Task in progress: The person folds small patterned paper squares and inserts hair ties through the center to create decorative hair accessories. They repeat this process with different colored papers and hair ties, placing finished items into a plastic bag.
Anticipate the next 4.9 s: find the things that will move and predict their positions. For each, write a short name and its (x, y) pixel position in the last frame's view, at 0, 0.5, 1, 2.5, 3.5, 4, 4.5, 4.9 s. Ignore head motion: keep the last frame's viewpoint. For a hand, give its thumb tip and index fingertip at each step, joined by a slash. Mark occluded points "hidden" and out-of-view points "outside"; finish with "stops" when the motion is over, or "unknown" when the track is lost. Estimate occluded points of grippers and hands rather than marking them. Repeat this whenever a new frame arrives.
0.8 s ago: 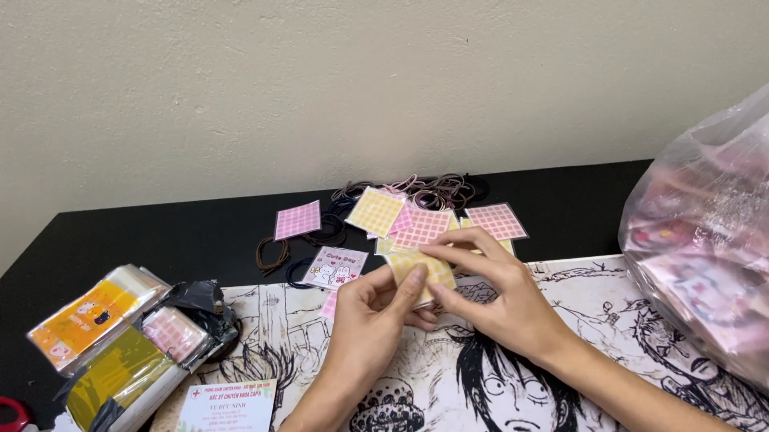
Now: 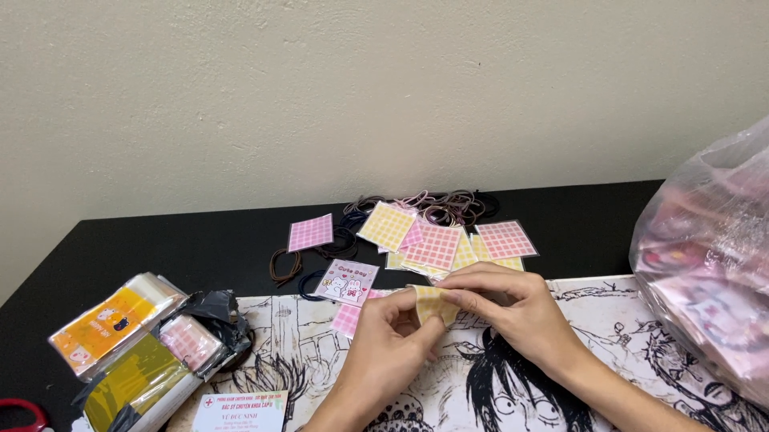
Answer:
yellow checkered packet: (434, 305) (447, 314) (449, 314) (412, 307) (406, 302) (406, 302) (407, 302) (413, 305)
gray-brown hair tie: hidden hidden hidden (509, 223) (466, 353) (433, 357) (457, 284) (461, 277)
left hand: (451, 317)/(463, 304) (449, 305)/(440, 343) (451, 314)/(453, 337) (442, 294)/(446, 302) (440, 297)/(444, 299) (444, 302)/(444, 299) (445, 309)/(442, 292) (454, 316)/(444, 291)
right hand: (450, 297)/(437, 287) (452, 293)/(454, 289) (469, 273)/(461, 273) (513, 244)/(504, 238) (431, 339)/(432, 336) (412, 381)/(429, 370) (444, 307)/(443, 307) (447, 299)/(445, 292)

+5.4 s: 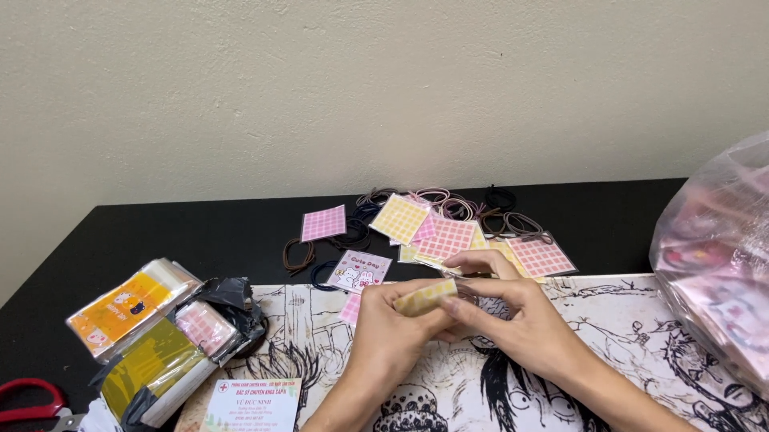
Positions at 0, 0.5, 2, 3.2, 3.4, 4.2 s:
yellow checkered packet: (425, 298) (454, 277) (459, 279) (448, 280) stops
left hand: (467, 304)/(464, 288) (460, 295)/(458, 276) (478, 312)/(475, 290) (461, 289)/(464, 278) (461, 290)/(465, 276) (448, 280)/(459, 277)
right hand: (449, 304)/(432, 292) (464, 284)/(443, 283) (485, 273)/(487, 232) (485, 269)/(476, 266) (484, 268)/(475, 266) (483, 271)/(477, 255)

